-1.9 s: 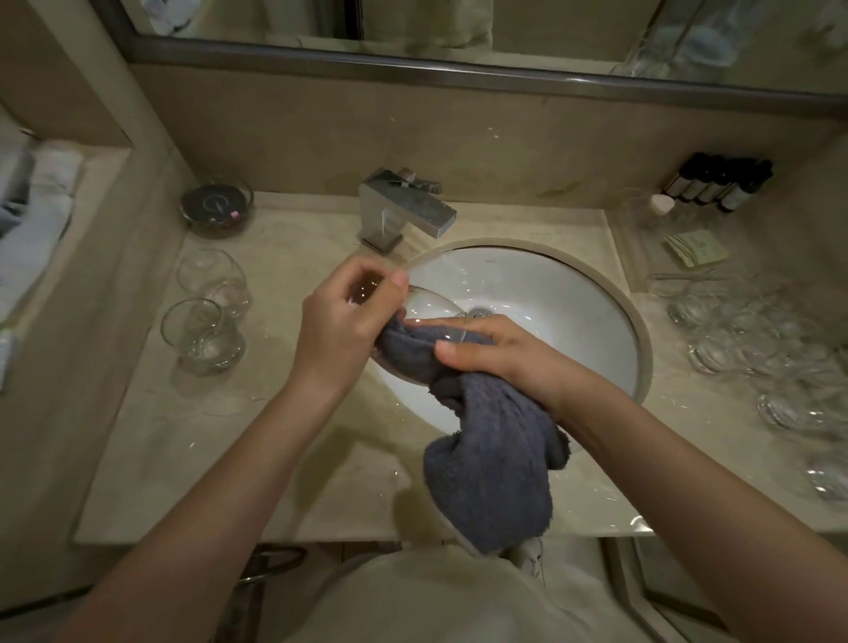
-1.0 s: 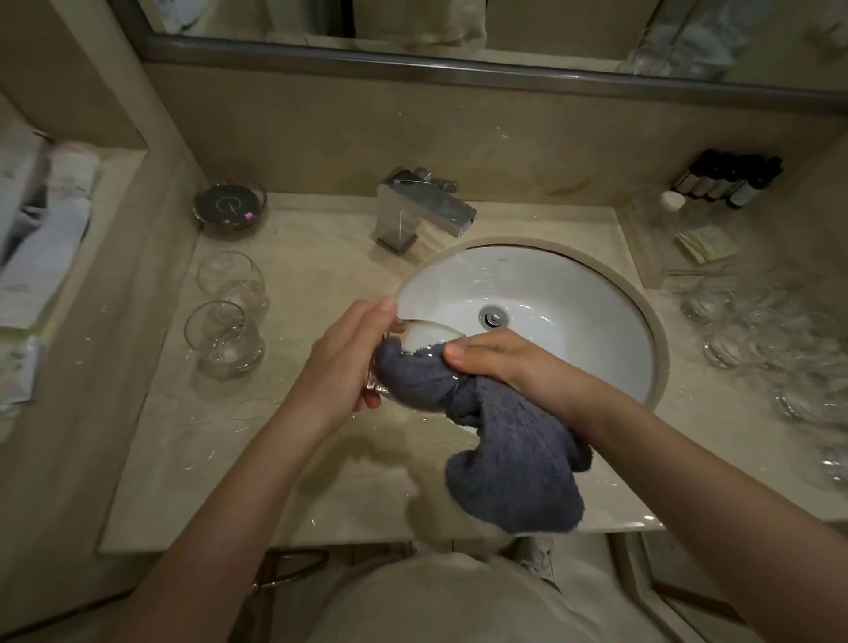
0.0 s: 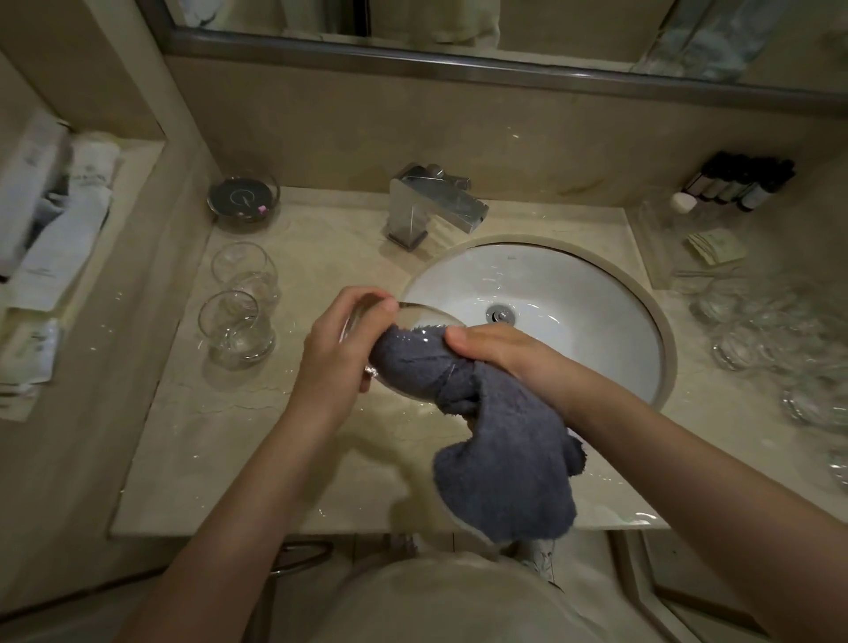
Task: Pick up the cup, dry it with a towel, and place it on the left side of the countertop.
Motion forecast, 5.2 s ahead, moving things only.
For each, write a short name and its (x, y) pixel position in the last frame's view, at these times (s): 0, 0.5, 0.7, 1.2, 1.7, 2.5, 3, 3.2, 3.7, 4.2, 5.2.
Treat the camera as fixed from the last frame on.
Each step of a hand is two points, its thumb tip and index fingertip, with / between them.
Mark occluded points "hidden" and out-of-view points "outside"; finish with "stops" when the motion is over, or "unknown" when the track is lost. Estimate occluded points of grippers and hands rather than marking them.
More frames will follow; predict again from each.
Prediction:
blue-gray towel: (498, 440) (474, 449) (455, 433) (453, 427) (445, 414) (469, 409) (473, 415) (452, 402) (395, 423) (385, 424) (390, 442)
clear glass cup: (408, 349) (377, 347) (375, 352) (377, 346) (376, 331) (372, 342) (309, 379) (259, 363) (201, 380) (212, 373) (213, 380)
left hand: (396, 293)/(398, 303) (382, 305)/(383, 292) (388, 287)/(369, 320) (385, 271)/(379, 305) (360, 262)/(357, 313) (374, 310)/(378, 307) (311, 357)/(350, 361) (253, 375)/(279, 329) (266, 398)/(184, 355) (265, 390)/(192, 354) (263, 394)/(190, 363)
right hand: (440, 332)/(420, 370) (416, 329)/(390, 370) (402, 349)/(374, 371) (392, 340)/(374, 367) (397, 327)/(363, 338) (405, 325)/(394, 370) (407, 356)/(384, 362) (415, 328)/(389, 331) (347, 353)/(333, 357) (336, 360)/(321, 361) (346, 374)/(335, 371)

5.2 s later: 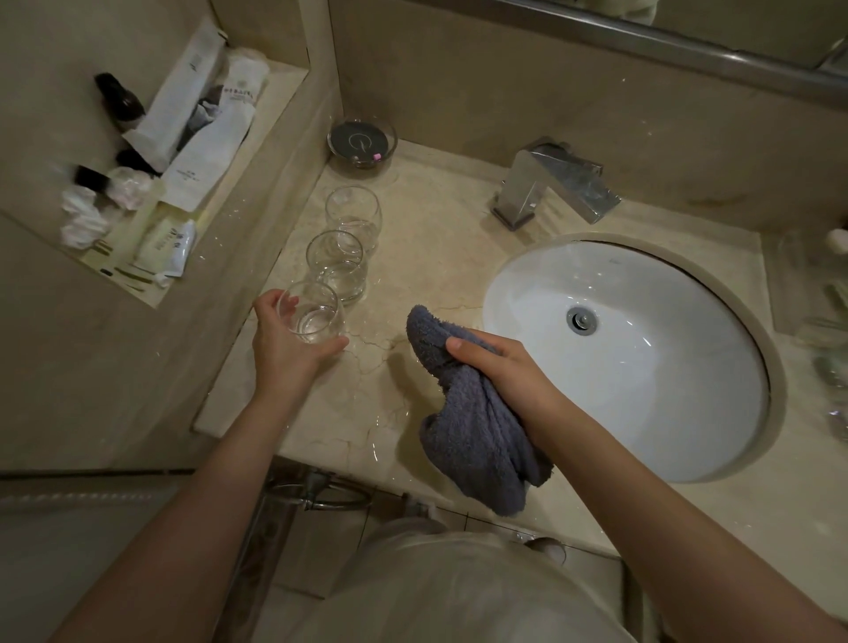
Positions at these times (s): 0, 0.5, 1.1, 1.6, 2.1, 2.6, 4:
blue-gray towel: (474, 418) (524, 434) (831, 576) outside outside outside outside
clear glass cup: (311, 313) (366, 332) (457, 364) hidden hidden hidden hidden
left hand: (348, 338)/(289, 292) (413, 330)/(380, 277) (741, 447)/(751, 403) outside outside outside outside
right hand: (445, 339)/(433, 333) (498, 353)/(486, 346) outside/(844, 474) outside outside outside outside

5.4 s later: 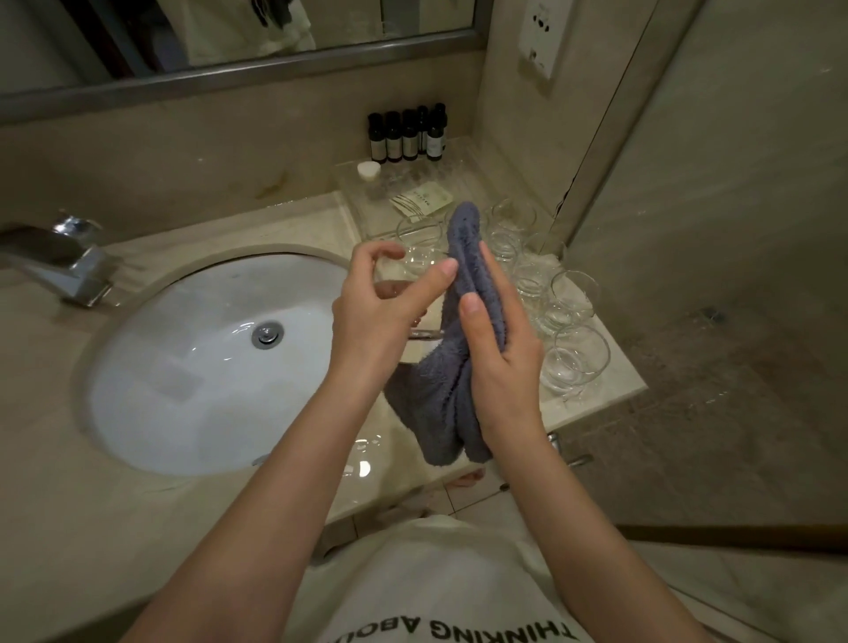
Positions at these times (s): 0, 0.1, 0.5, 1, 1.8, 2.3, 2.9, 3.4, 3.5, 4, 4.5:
blue-gray towel: (448, 361) (442, 366) (440, 376) (437, 377) (434, 355) (444, 350) (446, 343) (453, 343) (458, 341) (473, 321) (447, 331)
clear glass cup: (413, 305) (413, 308) (405, 315) (403, 323) (403, 292) (415, 283) (414, 282) (420, 293) (418, 293) (373, 267) (366, 281)
left hand: (454, 258)/(415, 249) (444, 258)/(423, 251) (418, 262)/(398, 264) (388, 247)/(380, 271) (443, 247)/(401, 240) (434, 237)/(391, 212) (431, 224)/(394, 219) (420, 245)/(432, 245) (412, 252)/(411, 248) (371, 234)/(362, 244) (342, 230)/(351, 245)
right hand: (463, 290)/(477, 241) (474, 287)/(480, 244) (451, 299)/(464, 249) (458, 296)/(463, 256) (454, 273)/(458, 239) (469, 262)/(472, 232) (467, 257)/(479, 221) (479, 259)/(482, 232) (469, 261)/(475, 231) (436, 322)/(432, 263) (408, 330)/(387, 285)

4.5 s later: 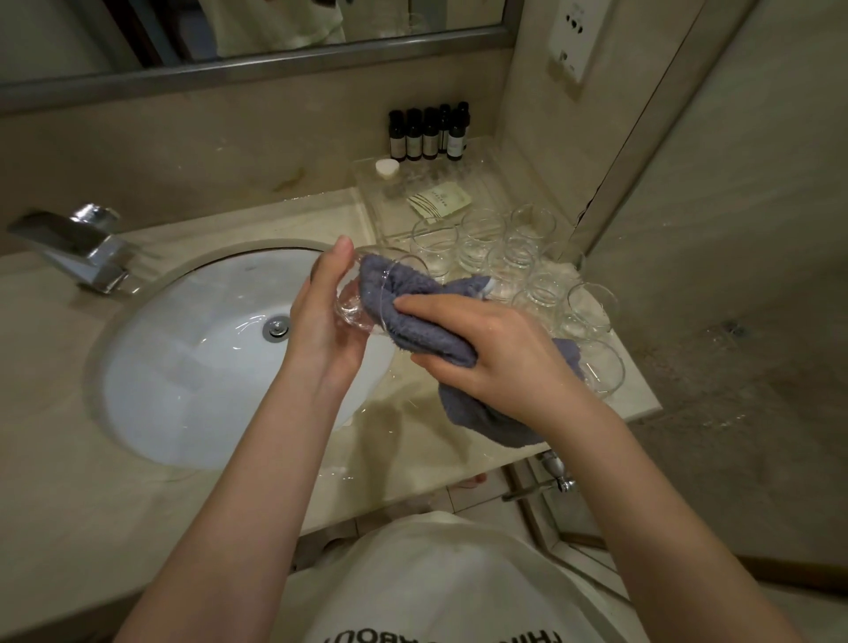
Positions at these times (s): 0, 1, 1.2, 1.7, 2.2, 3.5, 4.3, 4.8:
blue-gray towel: (457, 347) (436, 376) (387, 379) (244, 393) (149, 423) outside outside outside
clear glass cup: (378, 289) (339, 329) (284, 342) (99, 356) outside outside outside outside
left hand: (355, 238)/(365, 250) (328, 305)/(353, 308) (269, 301)/(307, 315) (89, 303)/(152, 349) outside/(37, 358) outside outside outside
right hand: (417, 345)/(398, 295) (366, 353)/(334, 328) (314, 375)/(277, 348) (169, 400)/(125, 360) (70, 421)/(39, 385) outside outside outside

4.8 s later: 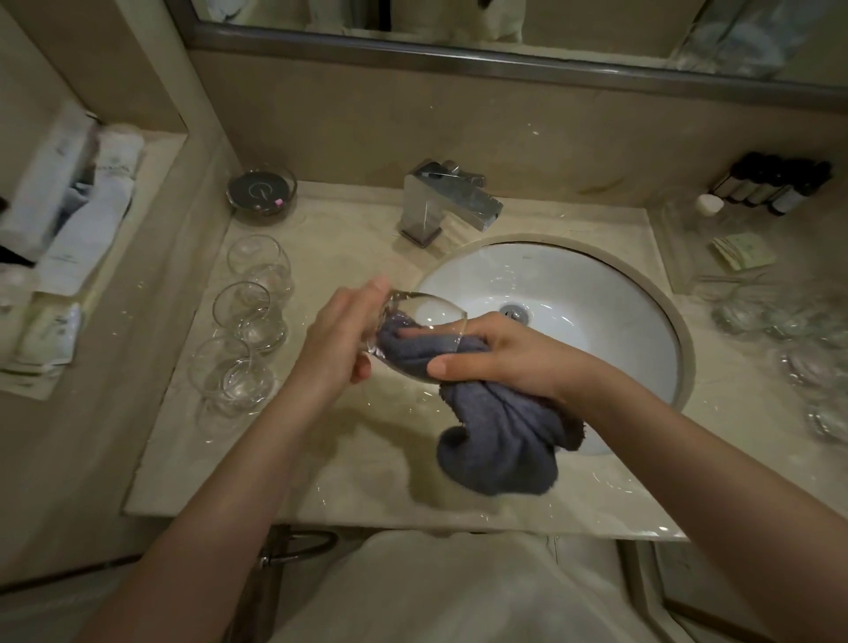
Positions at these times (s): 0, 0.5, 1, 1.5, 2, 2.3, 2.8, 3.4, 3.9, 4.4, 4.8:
blue-gray towel: (497, 418) (496, 412) (515, 413) (497, 430) (457, 438) (433, 448) (426, 451) (424, 457) (467, 460) (705, 486) outside
clear glass cup: (416, 335) (407, 326) (421, 345) (366, 406) (243, 425) (209, 456) (217, 434) (218, 434) (210, 441) stops
left hand: (390, 272)/(391, 307) (387, 241)/(398, 290) (394, 289)/(411, 292) (394, 439)/(412, 390) (283, 454)/(236, 379) (253, 466)/(187, 421) (262, 438)/(185, 412) (257, 445)/(184, 409) (333, 383)/(292, 349) (587, 386)/(587, 359) (799, 428)/(807, 405)
right hand: (430, 366)/(407, 352) (430, 358)/(414, 353) (447, 370)/(422, 375) (423, 410)/(395, 410) (393, 394)/(374, 385) (369, 400)/(353, 386) (361, 405)/(345, 390) (359, 413)/(345, 397) (409, 401)/(395, 384) (686, 404)/(676, 390) outside

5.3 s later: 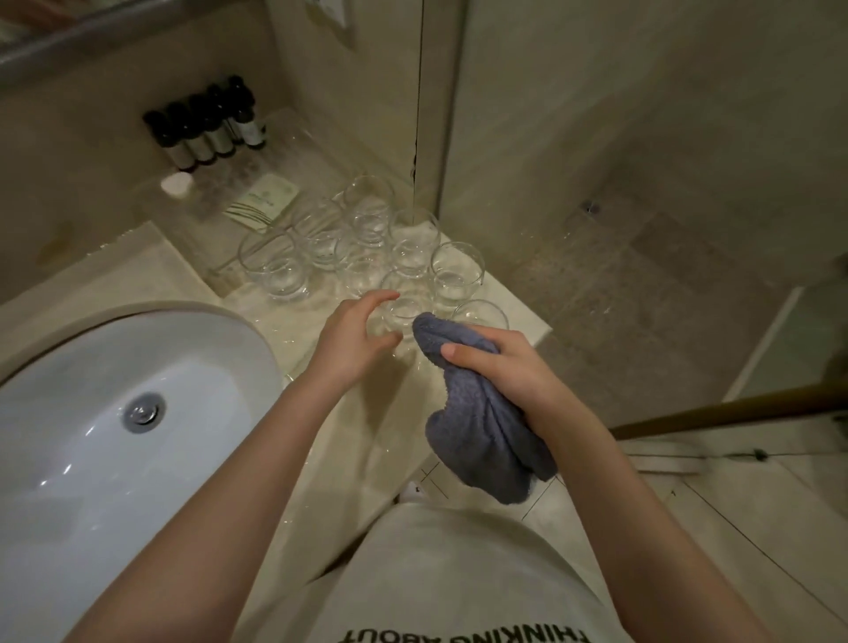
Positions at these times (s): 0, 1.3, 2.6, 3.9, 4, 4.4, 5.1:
blue-gray towel: (480, 422) (356, 387) (2, 608) outside outside outside outside
clear glass cup: (405, 305) (311, 337) outside outside outside outside outside
left hand: (398, 333)/(397, 295) (279, 292)/(273, 323) outside outside outside outside outside
right hand: (445, 349)/(435, 341) (324, 341)/(325, 280) outside outside outside outside outside

